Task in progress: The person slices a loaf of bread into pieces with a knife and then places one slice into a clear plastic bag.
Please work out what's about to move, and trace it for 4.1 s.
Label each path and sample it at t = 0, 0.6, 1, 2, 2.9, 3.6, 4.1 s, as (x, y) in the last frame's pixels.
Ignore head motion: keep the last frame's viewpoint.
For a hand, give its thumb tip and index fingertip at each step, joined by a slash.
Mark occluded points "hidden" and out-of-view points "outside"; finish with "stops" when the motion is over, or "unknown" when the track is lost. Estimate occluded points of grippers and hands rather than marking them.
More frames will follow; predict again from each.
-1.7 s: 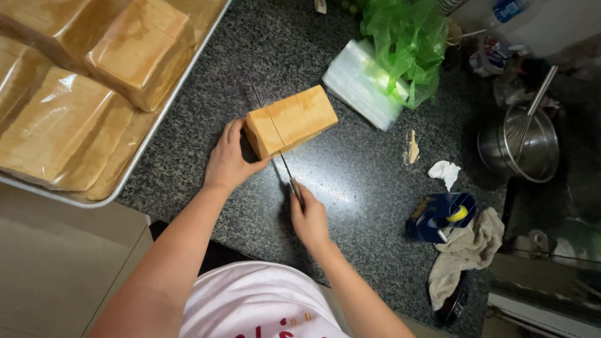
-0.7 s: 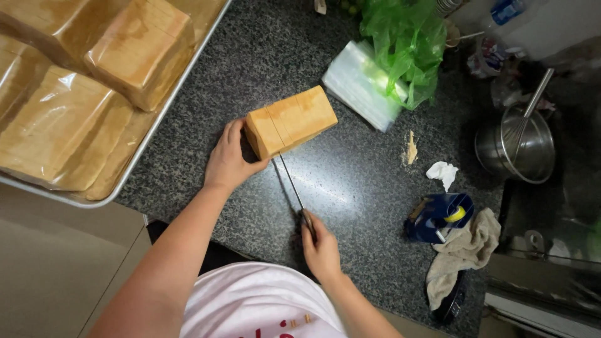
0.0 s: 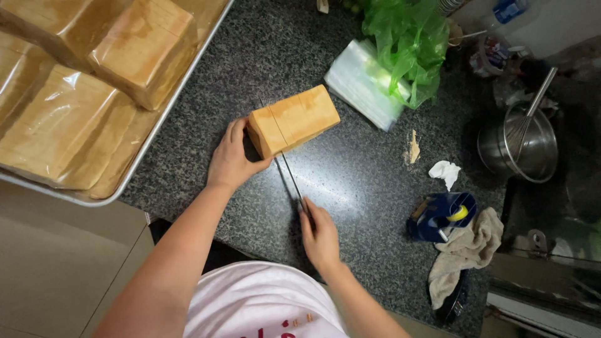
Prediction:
long bread knife: (290, 172) (277, 141) (293, 180) (278, 148) (276, 141) (278, 153) (292, 183)
right hand: (304, 215)/(306, 199) (288, 175)/(291, 159) (306, 222)/(306, 205) (290, 188)/(290, 171) (287, 180)/(286, 162) (290, 188)/(289, 171) (306, 226)/(305, 209)

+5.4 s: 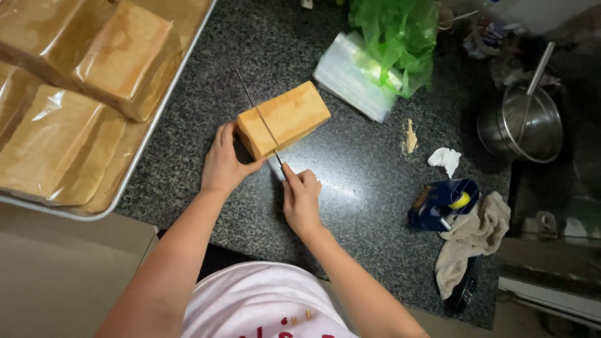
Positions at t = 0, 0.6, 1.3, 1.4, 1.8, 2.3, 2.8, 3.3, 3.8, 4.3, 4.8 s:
long bread knife: (272, 142) (345, 148) (343, 159) (344, 144) (277, 156) (288, 178) (280, 169) (264, 142) (266, 147) (282, 179) (255, 129)
right hand: (285, 185)/(283, 166) (342, 195)/(352, 179) (342, 201)/(348, 186) (341, 197)/(349, 180) (300, 204)/(302, 184) (313, 229)/(315, 208) (306, 217)/(308, 198) (288, 191)/(294, 193) (285, 192)/(291, 194) (303, 230)/(305, 228) (275, 171)/(274, 160)

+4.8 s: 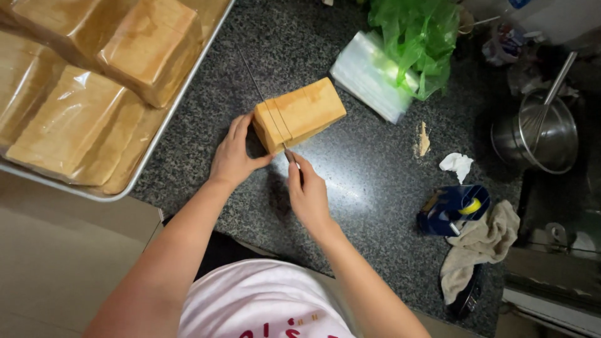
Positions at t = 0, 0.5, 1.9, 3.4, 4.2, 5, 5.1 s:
long bread knife: (274, 122) (303, 186) (285, 154) (277, 136) (276, 130) (272, 129) (275, 136)
right hand: (291, 165)/(291, 154) (324, 228)/(322, 213) (306, 205)/(306, 187) (296, 183)/(297, 167) (292, 175)/(293, 159) (291, 174)/(292, 157) (295, 182)/(296, 166)

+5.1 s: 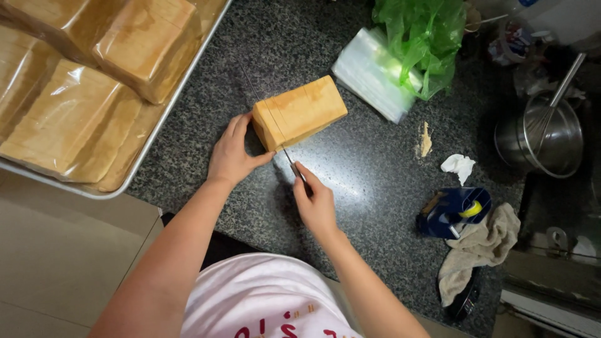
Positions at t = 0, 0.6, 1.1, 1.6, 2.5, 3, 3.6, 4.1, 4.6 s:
long bread knife: (278, 132) (276, 129) (297, 178) (275, 130) (282, 152) (273, 127) (293, 174) (284, 161) (274, 135)
right hand: (297, 180)/(298, 163) (296, 178)/(297, 162) (313, 218)/(314, 202) (293, 178)/(294, 162) (301, 198)/(301, 183) (291, 174)/(293, 161) (309, 218)/(311, 202) (302, 205)/(303, 189) (291, 181)/(293, 166)

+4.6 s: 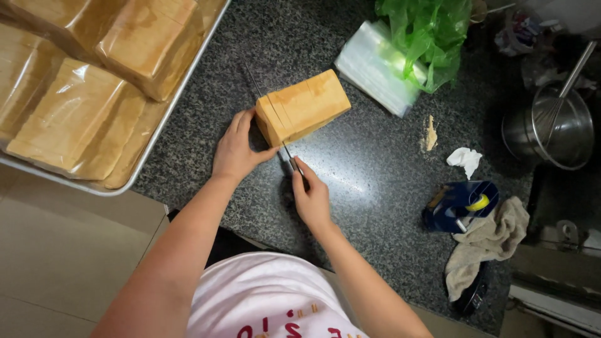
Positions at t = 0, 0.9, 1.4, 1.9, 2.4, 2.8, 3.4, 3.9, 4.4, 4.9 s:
long bread knife: (277, 130) (277, 131) (291, 160) (288, 161) (270, 122) (295, 177) (288, 162) (305, 129) (376, 182) (379, 169)
left hand: (276, 149)/(254, 109) (277, 149)/(255, 108) (277, 150)/(255, 109) (275, 150)/(252, 108) (275, 148)/(252, 108) (275, 150)/(251, 109) (277, 150)/(255, 110) (286, 152)/(261, 108) (256, 124)/(258, 124) (263, 102)/(271, 108)
right hand: (295, 176)/(296, 161) (295, 174)/(297, 161) (307, 198)/(309, 185) (306, 207)/(304, 189) (286, 165)/(284, 148) (309, 217)/(308, 199) (305, 203)/(301, 185) (328, 191)/(329, 174) (386, 226)/(391, 215) (360, 96)/(371, 88)

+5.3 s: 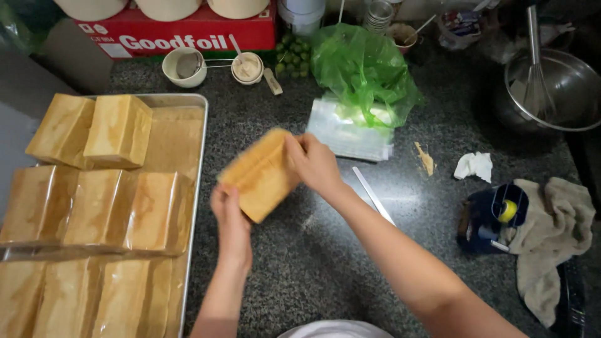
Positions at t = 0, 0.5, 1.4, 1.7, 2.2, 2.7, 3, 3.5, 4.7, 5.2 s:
rectangular bread loaf: (262, 174) (247, 132) (249, 169) (248, 220) (219, 282) (205, 308) (207, 306) (205, 309) (177, 297) (209, 279)
long bread knife: (383, 212) (383, 212) (383, 212) (383, 212) (395, 224) (310, 303) (312, 269) (344, 243) (271, 210) (328, 228)
left hand: (229, 190)/(227, 181) (220, 170)/(204, 162) (230, 193)/(252, 179) (247, 231)/(265, 214) (217, 296)/(240, 270) (204, 325)/(229, 294) (208, 326)/(233, 295) (209, 322)/(230, 295) (167, 305)/(192, 285) (203, 287)/(227, 270)
right hand: (287, 140)/(294, 148) (292, 138)/(297, 131) (254, 217)/(248, 191) (331, 235)/(329, 215) (406, 249)/(409, 238) (337, 321)/(331, 310) (326, 295)/(322, 284) (349, 260)/(349, 252) (261, 226)/(267, 223) (321, 241)/(327, 237)

